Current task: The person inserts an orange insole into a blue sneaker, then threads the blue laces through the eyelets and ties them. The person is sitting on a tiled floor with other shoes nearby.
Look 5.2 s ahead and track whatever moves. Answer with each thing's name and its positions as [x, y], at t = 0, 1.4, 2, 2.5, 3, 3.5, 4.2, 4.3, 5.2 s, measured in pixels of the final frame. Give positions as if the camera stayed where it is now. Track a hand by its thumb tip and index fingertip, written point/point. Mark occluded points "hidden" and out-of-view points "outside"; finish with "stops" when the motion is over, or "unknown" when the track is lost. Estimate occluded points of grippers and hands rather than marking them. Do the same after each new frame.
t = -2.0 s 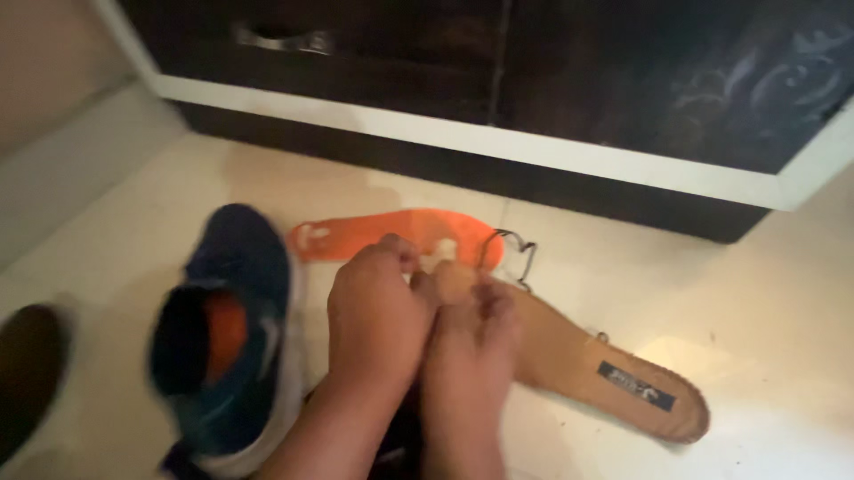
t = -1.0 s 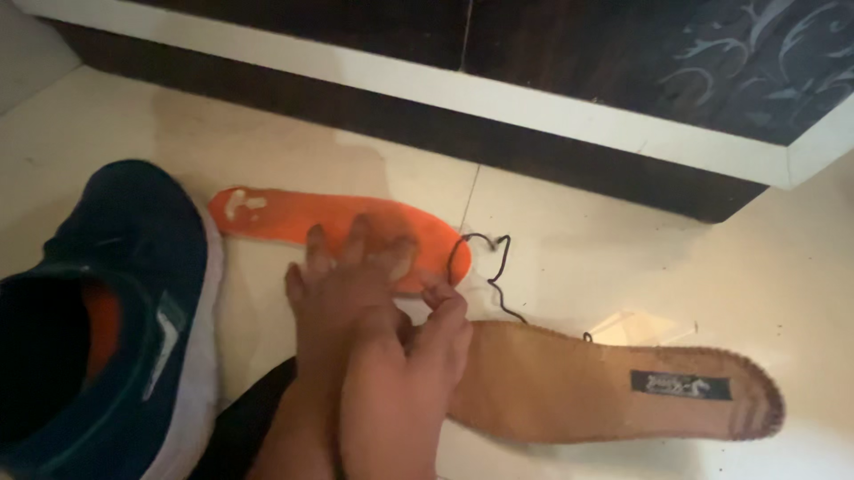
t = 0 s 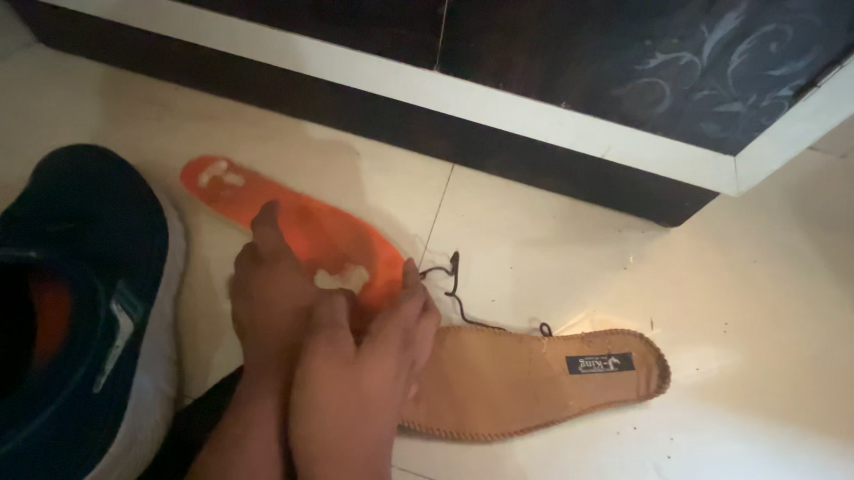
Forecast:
orange insole: [310, 237] outside hidden hidden hidden hidden hidden hidden hidden
left hand: [341, 299]/[391, 278] outside outside unknown
right hand: [332, 298]/[403, 264] outside unknown

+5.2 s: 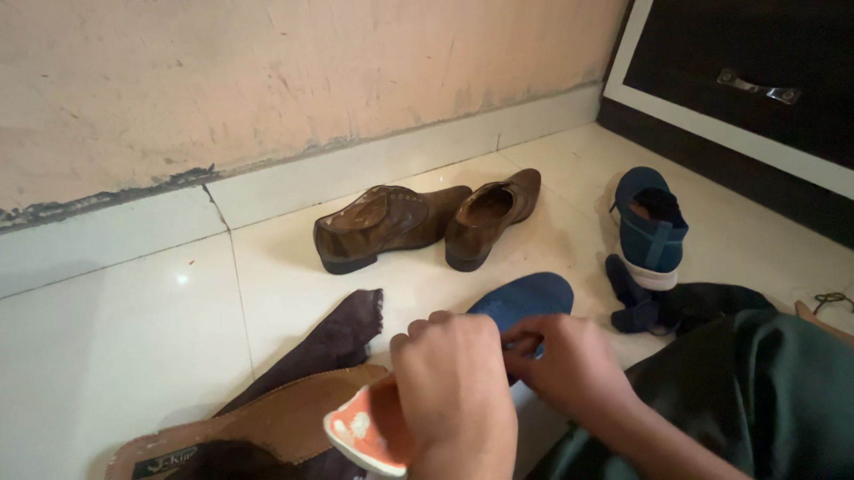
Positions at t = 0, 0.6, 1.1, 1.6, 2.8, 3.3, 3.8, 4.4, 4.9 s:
orange insole: [380, 420] [475, 391] [500, 389] [484, 391] hidden hidden hidden hidden hidden
blue sneaker: [514, 327] [489, 334] [504, 337] [491, 342] [454, 344] [457, 328] [471, 376] stops
dark shoelace: [833, 301] [833, 301] [833, 301] [833, 301] [833, 301] [833, 301] [833, 301] [780, 286] [742, 206]
left hand: [470, 350]/[472, 359] [438, 393]/[422, 363] [471, 349]/[470, 343] [477, 404]/[474, 385] [515, 385]/[513, 382] [507, 365]/[505, 317] outside/[840, 221] [817, 278]/[791, 229] [709, 224]/[696, 213]
right hand: [500, 357]/[508, 340] [520, 364]/[513, 343] [525, 370]/[510, 348] [518, 370]/[508, 343] [504, 365]/[492, 352] [532, 359]/[519, 347] [838, 288]/[832, 264] [801, 292]/[788, 286] [726, 209]/[695, 208]

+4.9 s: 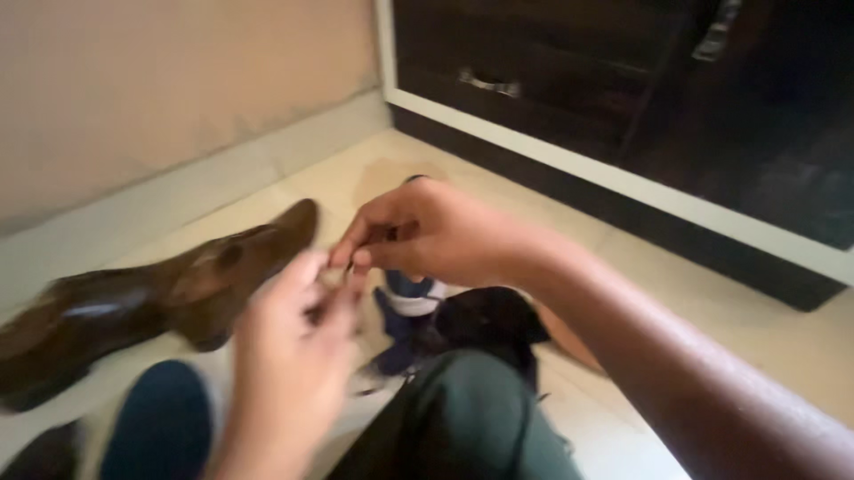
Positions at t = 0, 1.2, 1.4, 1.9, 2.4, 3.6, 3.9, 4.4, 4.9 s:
blue sneaker: [163, 427] [163, 427] [163, 427] [163, 427] [163, 427] [163, 427] [163, 427] [163, 427] [186, 463]
dark shoelace: [350, 269] outside outside outside outside [76, 457] [104, 433] outside outside
left hand: [357, 280]/[354, 263] outside outside outside outside [84, 462]/[74, 470] [89, 459]/[90, 472] [70, 452]/[70, 461] [105, 469]/[107, 471]
right hand: [361, 264]/[344, 262] outside outside outside/[64, 473] outside/[81, 478] [91, 469]/[47, 354] [100, 452]/[79, 422] [166, 427]/[166, 416] [192, 442]/[176, 435]

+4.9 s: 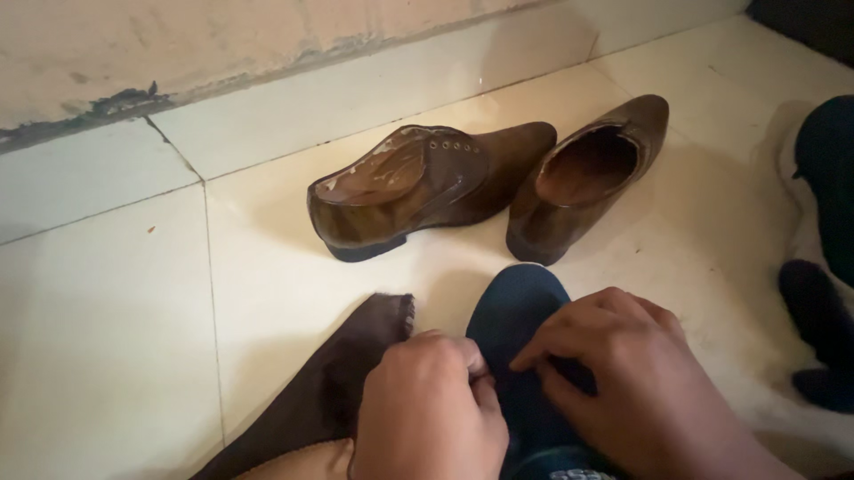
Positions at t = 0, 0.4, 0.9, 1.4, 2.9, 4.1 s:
blue sneaker: [531, 400] [525, 387] [542, 407] [544, 409] [548, 409] [551, 409]
dark shoelace: [395, 419] [353, 447] [357, 453] [376, 457] [375, 464] [373, 465]
left hand: [478, 383]/[475, 383] [483, 391]/[474, 395] [494, 391]/[491, 381] [508, 383]/[507, 376] [498, 398]/[490, 390] [515, 379]/[503, 378]
right hand: [553, 384]/[532, 367] [544, 386]/[527, 366] [549, 384]/[549, 373] [548, 385]/[545, 374] [551, 381]/[542, 364] [543, 381]/[540, 364]

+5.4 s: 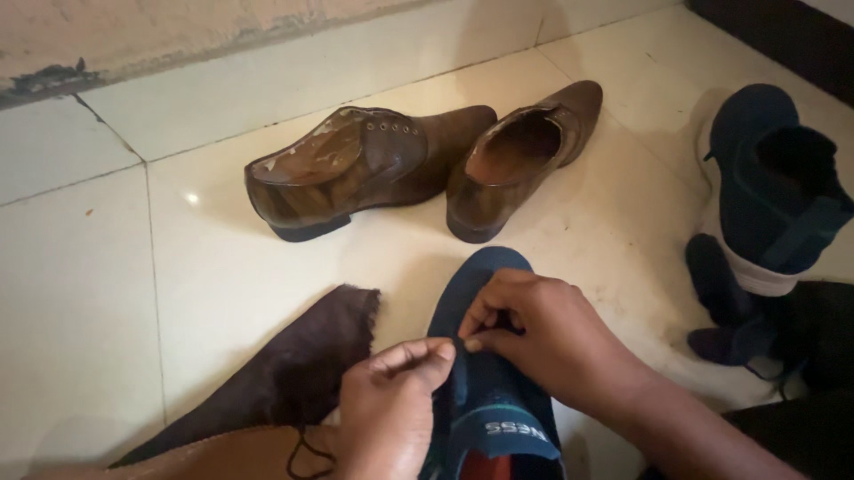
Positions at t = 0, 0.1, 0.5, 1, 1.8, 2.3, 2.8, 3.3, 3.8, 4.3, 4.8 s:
blue sneaker: [496, 387] [494, 388] [502, 382] [496, 384] [493, 379] [499, 379] [481, 391] [463, 437] [463, 451] [472, 454] [476, 450]
dark shoelace: [307, 451] [308, 453] [315, 458] [299, 452] [301, 451] [310, 455] [304, 455] [414, 392] [414, 401] [305, 468] [305, 468]
left hand: [447, 347]/[450, 345] [452, 345]/[452, 344] [461, 355]/[456, 343] [459, 373]/[462, 351] [444, 362]/[435, 350] [441, 360]/[442, 350] [442, 369]/[430, 337] [413, 393]/[415, 374] [411, 398]/[419, 380] [418, 403]/[424, 401] [440, 404]/[435, 393]
right hand: [476, 349]/[470, 326] [479, 347]/[465, 325] [477, 349]/[475, 329] [484, 345]/[476, 328] [504, 327]/[491, 297] [494, 353]/[512, 230] [480, 361]/[493, 254] [496, 436]/[473, 386] [485, 433]/[461, 399] [491, 432]/[468, 388] [504, 429]/[484, 381]

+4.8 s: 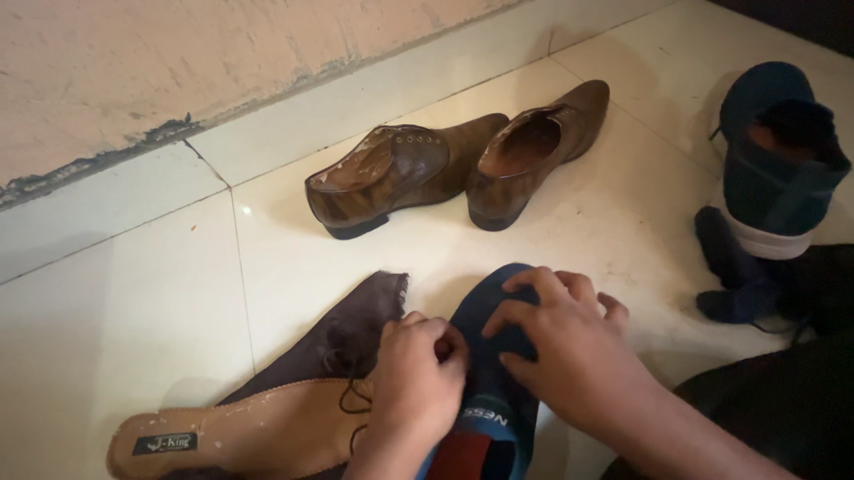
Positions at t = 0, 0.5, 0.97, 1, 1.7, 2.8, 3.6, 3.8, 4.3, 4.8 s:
blue sneaker: [490, 387] [524, 394] [580, 431] [583, 434] [581, 426] [600, 434] [615, 439] [603, 430] [555, 439] [577, 410]
dark shoelace: [354, 397] [359, 409] [371, 410] [367, 408] [372, 412] [380, 412] [384, 413] [407, 425] [505, 362] [587, 271]
left hand: [458, 351]/[456, 344] [491, 366]/[501, 362] [532, 378]/[559, 374] [534, 377]/[563, 374] [562, 382]/[578, 376] [569, 382]/[583, 373] [602, 379]/[599, 349] [604, 307]/[592, 308] [475, 215]/[459, 206] [549, 410]/[479, 279]
right hand: [512, 369]/[494, 332] [541, 363]/[542, 340] [610, 392]/[573, 349] [615, 395]/[578, 351] [629, 384]/[599, 361] [620, 385]/[610, 364] [614, 374]/[605, 340] [603, 362]/[593, 322] [581, 331]/[576, 337] [609, 150]/[581, 176]

